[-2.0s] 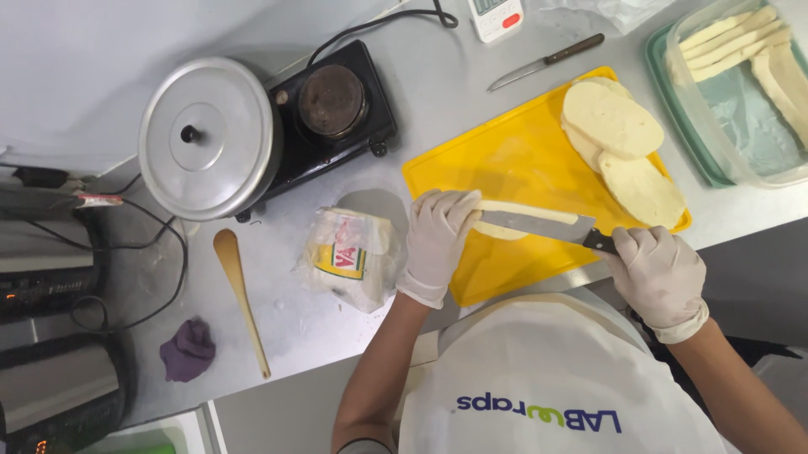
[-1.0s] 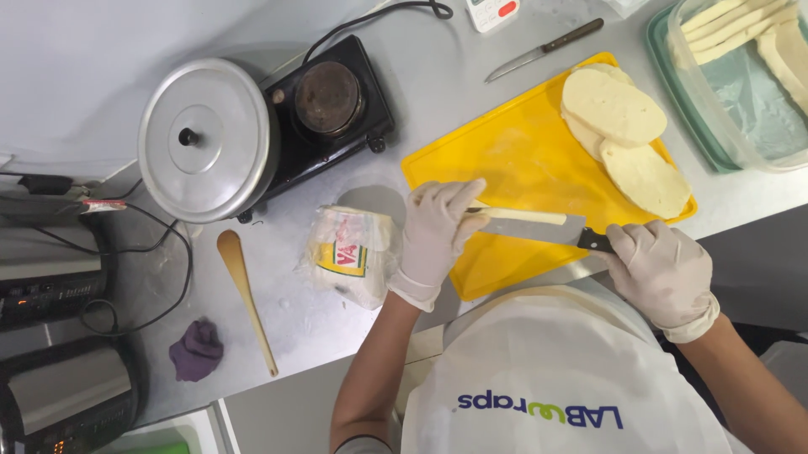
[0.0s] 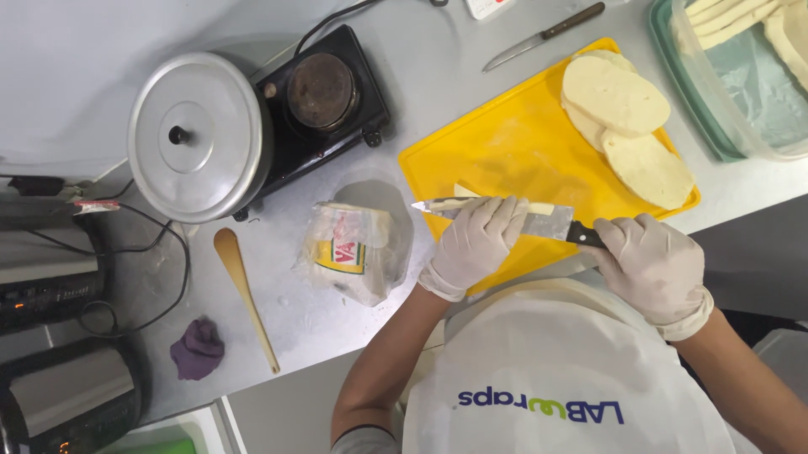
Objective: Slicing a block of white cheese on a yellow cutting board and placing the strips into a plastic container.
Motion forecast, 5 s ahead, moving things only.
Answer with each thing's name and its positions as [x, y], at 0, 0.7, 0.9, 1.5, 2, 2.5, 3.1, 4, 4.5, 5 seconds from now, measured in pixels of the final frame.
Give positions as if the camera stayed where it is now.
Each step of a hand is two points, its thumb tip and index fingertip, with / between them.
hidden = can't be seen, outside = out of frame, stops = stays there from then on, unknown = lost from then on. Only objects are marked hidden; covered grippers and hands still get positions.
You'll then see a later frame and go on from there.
large black-handled knife: [543, 223] [548, 224] [551, 225] [546, 223] [562, 218] [570, 184] [589, 192] [589, 192] [589, 192] [554, 178]
white cheese strip: [505, 204] [473, 206] [471, 210] [512, 214] [437, 178] [521, 127] [771, 73] [737, 82] [751, 82] [748, 66]
left hand: [510, 221]/[521, 201] [525, 231]/[542, 202] [525, 238]/[541, 214] [518, 224]/[520, 215] [431, 174]/[419, 163] [519, 132]/[500, 80] [777, 30]/[787, 8] [717, 51]/[723, 45] [721, 33]/[722, 32] [469, 133]/[477, 115]
right hand: [588, 252]/[601, 229] [588, 248]/[597, 226] [586, 250]/[596, 229] [595, 248]/[606, 227] [605, 248]/[621, 231] [575, 215]/[597, 184] [766, 128]/[761, 113] [789, 123]/[775, 129] [806, 132]/[797, 131] [587, 236]/[591, 205]

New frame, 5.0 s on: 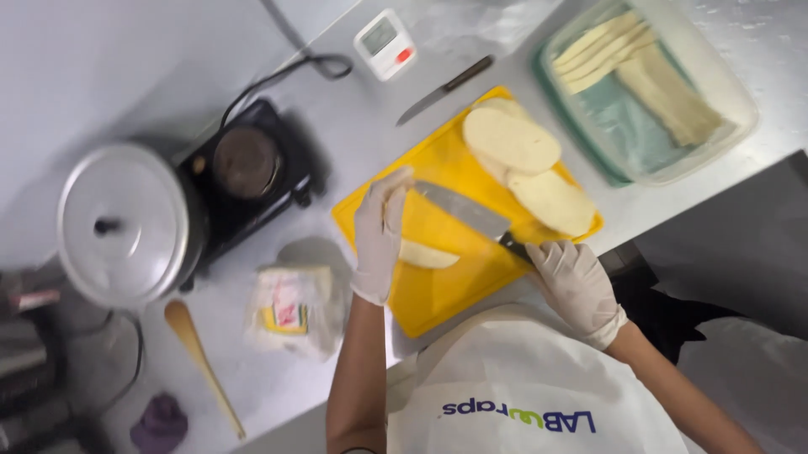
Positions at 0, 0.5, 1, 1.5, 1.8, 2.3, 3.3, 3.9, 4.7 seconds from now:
large black-handled knife: [490, 226] [469, 239] [449, 261] [449, 260] [454, 261] [457, 254] [477, 249] [486, 257] [473, 265]
white cheese strip: hidden hidden hidden hidden hidden hidden [437, 231] [445, 235] [442, 255]
left hand: [403, 194]/[408, 176] [350, 265]/[346, 244] [370, 262]/[375, 234] [377, 260]/[384, 233] [382, 258]/[387, 231] [427, 274]/[421, 250] [379, 257]/[356, 230] [394, 259]/[371, 239] [417, 267]/[419, 258]
right hand: [530, 276]/[529, 246] [510, 281]/[513, 257] [492, 287]/[502, 273] [489, 289]/[502, 280] [489, 291]/[510, 288] [487, 280]/[511, 278] [541, 255]/[509, 240] [549, 264]/[520, 247] [538, 276]/[515, 257]

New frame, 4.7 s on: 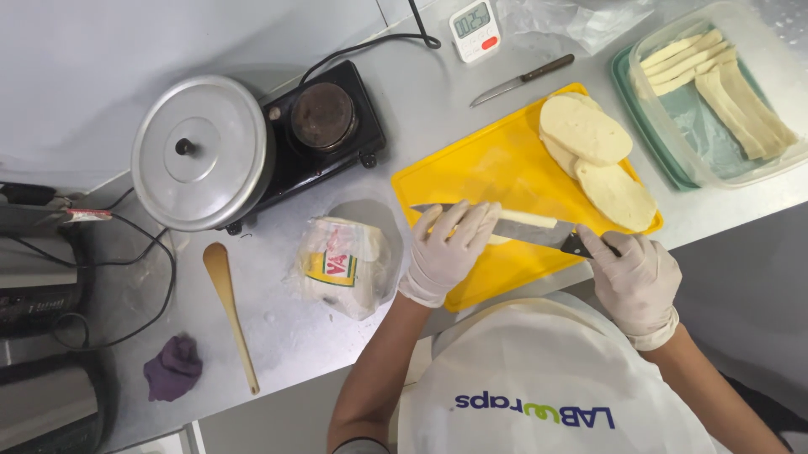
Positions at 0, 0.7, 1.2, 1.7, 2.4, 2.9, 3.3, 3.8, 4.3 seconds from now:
large black-handled knife: [537, 233] [536, 236] [539, 229] [539, 221] [548, 215] [551, 211] [545, 211] [578, 209] [578, 209]
white cheese strip: [510, 216] [468, 220] [475, 208] [495, 198] [534, 197] [576, 197] [611, 156] [726, 133] [701, 123]
left hand: [487, 221]/[496, 207] [525, 238]/[533, 205] [517, 250]/[531, 226] [464, 210]/[457, 198] [547, 196]/[536, 182] [586, 197]/[576, 182] [620, 163]/[615, 142] [749, 113]/[748, 94] [678, 103]/[671, 90]
right hand: [599, 253]/[582, 228] [602, 259]/[572, 230] [597, 256]/[572, 226] [605, 244]/[583, 218] [599, 245]/[585, 214] [591, 243]/[582, 208] [563, 240]/[573, 206] [694, 186]/[695, 161] [744, 151]/[743, 157]

